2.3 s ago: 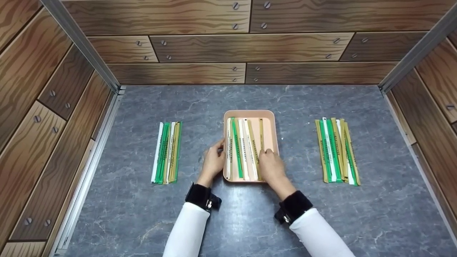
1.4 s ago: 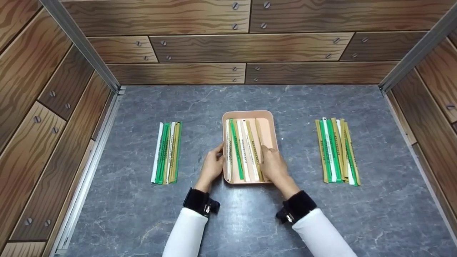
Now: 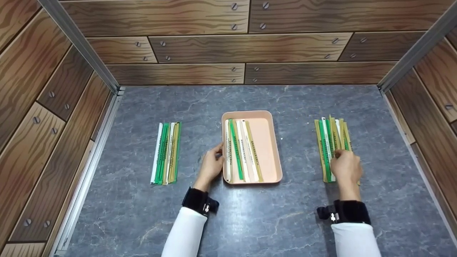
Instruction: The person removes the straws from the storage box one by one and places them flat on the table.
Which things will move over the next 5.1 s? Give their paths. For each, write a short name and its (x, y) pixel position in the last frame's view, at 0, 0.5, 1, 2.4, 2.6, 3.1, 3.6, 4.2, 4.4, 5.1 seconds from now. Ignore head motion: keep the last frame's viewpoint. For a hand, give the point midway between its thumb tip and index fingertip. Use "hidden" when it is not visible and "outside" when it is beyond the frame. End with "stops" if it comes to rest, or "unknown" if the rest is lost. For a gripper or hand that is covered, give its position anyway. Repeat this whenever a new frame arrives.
gold paper-wrapped straw: (254, 151) (254, 151) (254, 151) (258, 149) (260, 149) (264, 145) (299, 137) (312, 148) stops
right hand: (337, 157) (331, 155) (282, 155) (265, 160) (265, 161) (271, 155) (300, 150) (316, 157) (319, 157) (309, 155)

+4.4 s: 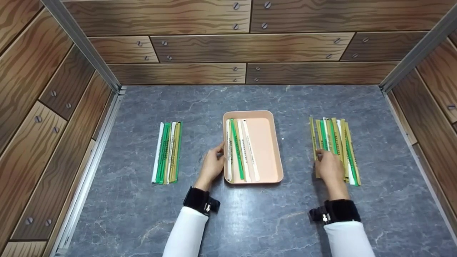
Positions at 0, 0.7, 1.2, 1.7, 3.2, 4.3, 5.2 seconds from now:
white paper-wrapped straw: (251, 151) (251, 151) (251, 151) (251, 150) (264, 134) (324, 146) (320, 149)
right hand: (320, 158) (311, 155) (263, 162) (257, 164) (276, 153) (330, 161) (313, 156)

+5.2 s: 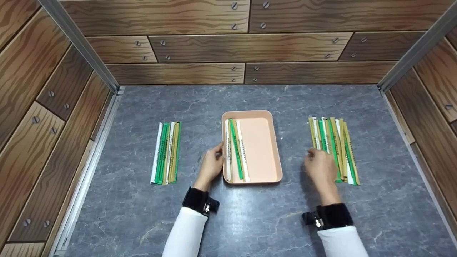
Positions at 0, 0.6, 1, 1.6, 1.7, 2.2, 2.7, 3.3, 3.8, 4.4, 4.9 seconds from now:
white paper-wrapped straw: (243, 150) (243, 150) (244, 150) (248, 149) (248, 149) (247, 150) (261, 146) (314, 136) (324, 146) stops
right hand: (311, 156) (253, 165) (252, 166) (255, 166) (256, 166) (259, 165) (276, 160) (322, 155) (330, 160) (313, 154) (259, 163)

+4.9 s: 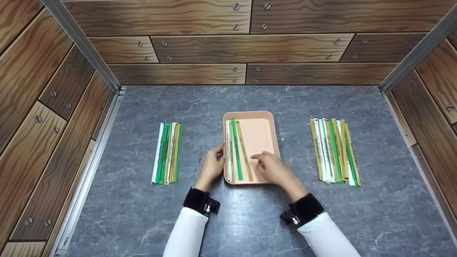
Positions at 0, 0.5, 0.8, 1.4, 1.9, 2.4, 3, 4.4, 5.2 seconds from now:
gold paper-wrapped straw: (245, 151) (244, 150) (246, 150) (256, 145) (291, 131) (329, 136) (340, 145) (340, 149) (340, 149)
gold paper-wrapped straw: (231, 151) (231, 151) (231, 151) (231, 151) (231, 151) (231, 151) (231, 151) (231, 151) (245, 148)
white paper-wrapped straw: (229, 151) (229, 151) (229, 151) (229, 151) (229, 151) (229, 151) (229, 151) (229, 151) (242, 150)
right hand: (260, 164) (249, 164) (254, 164) (266, 156) (300, 148) (334, 151) (346, 159) (241, 165) (254, 162)

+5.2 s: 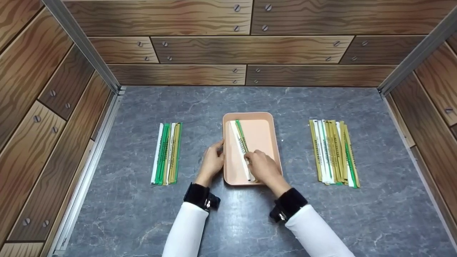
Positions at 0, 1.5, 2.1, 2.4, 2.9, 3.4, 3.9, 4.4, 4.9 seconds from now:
gold paper-wrapped straw: (244, 149) (277, 139) (335, 142) (341, 145) (336, 148) stops
green paper-wrapped straw: (246, 148) (252, 149) (252, 149) (252, 149) (252, 149) (252, 149) (252, 149) (252, 148) (255, 151)
right hand: (253, 163) (287, 150) (340, 154) (347, 156) (333, 153) (279, 154) (259, 160) stops

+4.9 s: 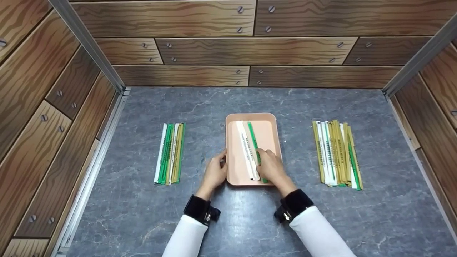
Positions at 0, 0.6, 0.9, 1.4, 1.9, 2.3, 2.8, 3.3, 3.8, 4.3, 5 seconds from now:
green paper-wrapped straw: (257, 152) (267, 146) (290, 140) (326, 140) (331, 144) (329, 150) stops
white paper-wrapped straw: (249, 151) (249, 151) (249, 151) (249, 151) (249, 151) (249, 151) (249, 151) (249, 150) (250, 149) (258, 150) (293, 140)
right hand: (264, 160) (275, 155) (297, 150) (328, 153) (335, 156) (336, 157) (290, 157) (259, 163) (264, 163) (270, 163) (302, 154)

